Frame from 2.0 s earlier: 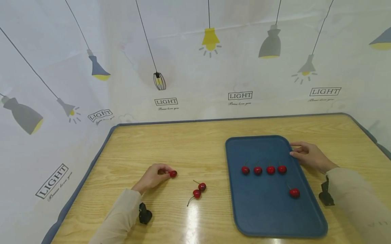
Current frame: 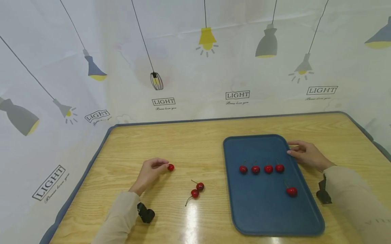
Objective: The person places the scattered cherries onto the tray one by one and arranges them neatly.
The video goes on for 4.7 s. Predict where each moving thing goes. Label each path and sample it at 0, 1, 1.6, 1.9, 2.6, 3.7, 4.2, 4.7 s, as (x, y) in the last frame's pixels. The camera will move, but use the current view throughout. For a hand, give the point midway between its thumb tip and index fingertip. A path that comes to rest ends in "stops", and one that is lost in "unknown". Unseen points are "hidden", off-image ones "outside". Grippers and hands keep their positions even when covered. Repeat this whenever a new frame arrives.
red cherry with stem: (171, 167) (189, 168) (217, 183) (231, 188) (256, 196) (275, 195) stops
left hand: (170, 161) (188, 159) (218, 171) (231, 176) (256, 181) (272, 179) stops

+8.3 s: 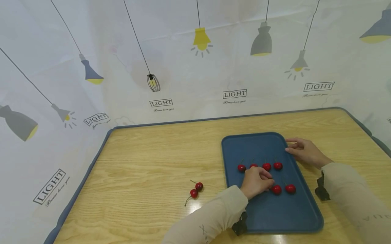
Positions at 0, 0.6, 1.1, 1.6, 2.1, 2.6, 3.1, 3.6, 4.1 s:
left hand: (270, 178) (272, 178) (271, 180) (270, 180) (268, 180) (263, 179) (232, 177) (205, 169) (198, 177)

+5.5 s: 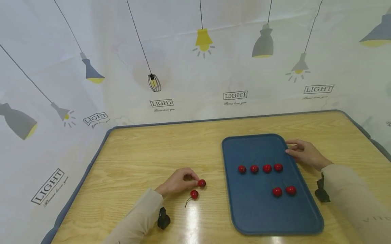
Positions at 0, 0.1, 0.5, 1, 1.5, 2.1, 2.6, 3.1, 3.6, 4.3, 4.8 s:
red cherry with stem: (202, 183) (202, 182) (201, 181) (203, 177) (206, 177) (223, 183) (233, 186) (246, 192) (255, 193) (262, 193) (262, 193)
left hand: (199, 180) (199, 179) (199, 175) (201, 171) (204, 170) (218, 173) (234, 175) (248, 180) (257, 180) (260, 181) (260, 180)

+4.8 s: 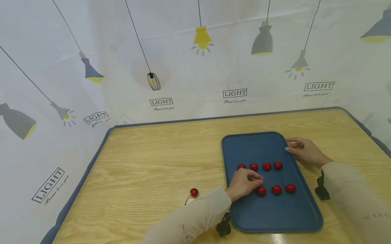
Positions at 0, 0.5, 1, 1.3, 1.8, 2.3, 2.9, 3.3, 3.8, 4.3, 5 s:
left hand: (260, 178) (257, 178) (257, 178) (257, 177) (257, 178) (256, 178) (256, 177) (255, 178) (238, 180) (214, 175) (200, 185)

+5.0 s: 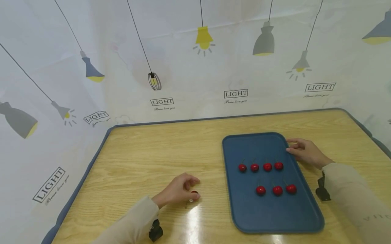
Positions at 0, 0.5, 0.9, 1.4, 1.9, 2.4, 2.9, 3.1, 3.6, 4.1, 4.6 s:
red cherry with stem: (195, 194) (193, 194) (194, 189) (202, 185) (203, 186) (203, 184) (201, 184) (203, 183) (211, 176) (215, 176) (218, 176)
left hand: (201, 185) (197, 190) (197, 187) (202, 184) (203, 184) (198, 182) (199, 178) (202, 175) (207, 170) (210, 169) (215, 168)

